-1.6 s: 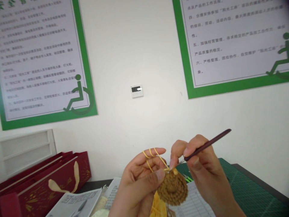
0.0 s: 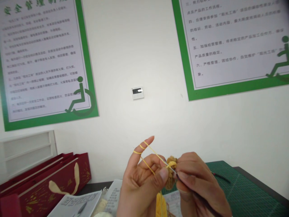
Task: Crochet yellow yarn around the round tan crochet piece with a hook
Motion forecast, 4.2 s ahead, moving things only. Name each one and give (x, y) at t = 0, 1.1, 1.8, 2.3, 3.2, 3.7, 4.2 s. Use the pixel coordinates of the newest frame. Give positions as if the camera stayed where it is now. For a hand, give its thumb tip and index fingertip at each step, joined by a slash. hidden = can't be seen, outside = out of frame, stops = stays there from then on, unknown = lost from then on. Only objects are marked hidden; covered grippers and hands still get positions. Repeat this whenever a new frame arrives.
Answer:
crochet hook with maroon handle: (199, 197) (193, 159) (201, 173) (191, 160) (189, 154) (188, 154) (194, 158)
round tan crochet piece: (171, 174) (172, 179) (166, 187) (165, 195) (169, 188) (172, 178) (173, 177)
yellow yarn: (151, 151) (154, 154) (155, 154) (156, 154) (159, 154) (154, 151) (151, 151)
left hand: (168, 168)/(151, 139) (163, 163)/(159, 147) (169, 167)/(160, 147) (171, 177)/(158, 138) (175, 169)/(166, 148) (164, 162)/(159, 145) (166, 161)/(156, 146)
right hand: (181, 182)/(177, 179) (177, 162)/(176, 161) (177, 170)/(175, 172) (186, 163)/(178, 165) (176, 152)/(177, 163) (177, 156)/(176, 157) (172, 159)/(173, 160)

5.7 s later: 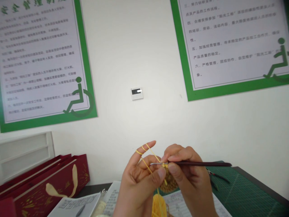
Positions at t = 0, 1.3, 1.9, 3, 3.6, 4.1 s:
crochet hook with maroon handle: (192, 163) (192, 154) (205, 158) (218, 166) (212, 164) (218, 164)
round tan crochet piece: (169, 180) (177, 201) (173, 187) (171, 188) stops
yellow yarn: (151, 151) (162, 163) (158, 160) (158, 158) (158, 157) (157, 156)
left hand: (165, 167)/(154, 142) (169, 194)/(171, 156) (169, 180)/(163, 150) (169, 179)/(162, 148) (171, 180)/(162, 146) (171, 178)/(160, 144)
right hand: (171, 164)/(172, 165) (190, 152)/(185, 162) (192, 157)/(189, 166) (192, 162)/(193, 178) (190, 160)/(191, 175) (190, 161)/(190, 176)

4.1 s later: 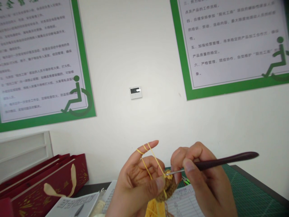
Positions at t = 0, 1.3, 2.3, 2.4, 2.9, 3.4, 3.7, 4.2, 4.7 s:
crochet hook with maroon handle: (214, 163) (204, 185) (209, 190) (202, 176) (189, 155) (200, 169) (209, 181) (185, 153) (180, 180)
round tan crochet piece: (167, 187) (163, 175) (172, 201) (173, 200) (175, 201) (166, 186) (173, 200) (172, 195) (168, 192)
yellow yarn: (154, 155) (148, 151) (155, 157) (156, 158) (158, 160) (153, 151) (159, 158) (157, 161) (155, 153)
left hand: (168, 177)/(157, 142) (165, 169)/(151, 142) (167, 187)/(160, 141) (167, 190)/(159, 141) (166, 192)/(163, 148) (166, 172)/(156, 143) (169, 187)/(165, 146) (168, 184)/(163, 152) (169, 178)/(159, 146)
right hand: (187, 160)/(187, 175) (172, 169)/(170, 173) (181, 190)/(175, 188) (186, 181)/(180, 180) (187, 150)/(183, 166) (170, 176)/(166, 181) (186, 183)/(180, 181) (179, 154)/(180, 168) (177, 175)/(172, 182)

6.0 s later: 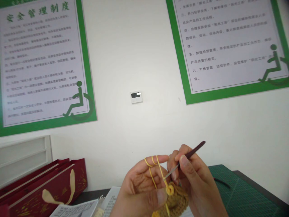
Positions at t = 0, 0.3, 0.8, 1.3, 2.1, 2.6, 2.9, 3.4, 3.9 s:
crochet hook with maroon handle: (186, 158) (194, 162) (202, 191) (201, 193) (198, 196) (196, 199) (196, 200) (196, 201) (194, 200)
round tan crochet piece: (175, 201) (174, 198) (171, 196) (170, 200) (170, 201) (170, 202) (170, 201) (170, 202) (170, 199)
left hand: (170, 194)/(166, 158) (167, 191)/(163, 158) (171, 188)/(164, 158) (174, 187)/(164, 156) (169, 184)/(164, 157) (170, 182)/(165, 159) (170, 181)/(166, 159) (169, 180)/(166, 159) (168, 178)/(162, 159)
right hand: (181, 156)/(181, 168) (181, 163)/(183, 169) (177, 179)/(175, 181) unknown

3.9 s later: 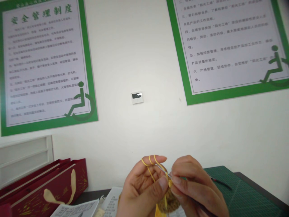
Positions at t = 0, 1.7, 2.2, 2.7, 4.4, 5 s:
crochet hook with maroon handle: (194, 200) (195, 201) (195, 201) (195, 200) (179, 175) (182, 160)
round tan crochet piece: (170, 199) (170, 204) (170, 204) (170, 203) (174, 197) (175, 202)
right hand: (177, 184)/(171, 185) (179, 191)/(174, 188) (180, 190)/(173, 188) (178, 182)/(172, 183) (177, 181)/(178, 181) (179, 152)/(181, 171)

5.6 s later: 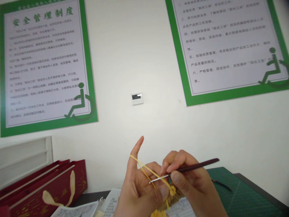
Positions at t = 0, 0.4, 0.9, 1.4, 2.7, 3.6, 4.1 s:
crochet hook with maroon handle: (187, 169) (181, 185) (195, 161) (201, 190) (186, 159) (203, 195) (197, 174)
round tan crochet piece: (174, 197) (173, 207) (172, 212) (172, 202) (172, 212) (179, 210) (178, 212)
yellow yarn: (145, 167) (151, 164) (154, 169) (144, 166) (155, 167) stops
left hand: (169, 183)/(140, 140) (172, 191)/(145, 142) (162, 205)/(152, 142) (172, 183)/(139, 141) (166, 207)/(156, 144) (172, 205)/(157, 146) (173, 208)/(159, 146)
right hand: (172, 173)/(170, 176) (180, 186)/(177, 191) (195, 158)/(186, 169) (171, 182)/(171, 188) (186, 152)/(183, 169) (178, 188)/(172, 183) (181, 177)/(177, 178)

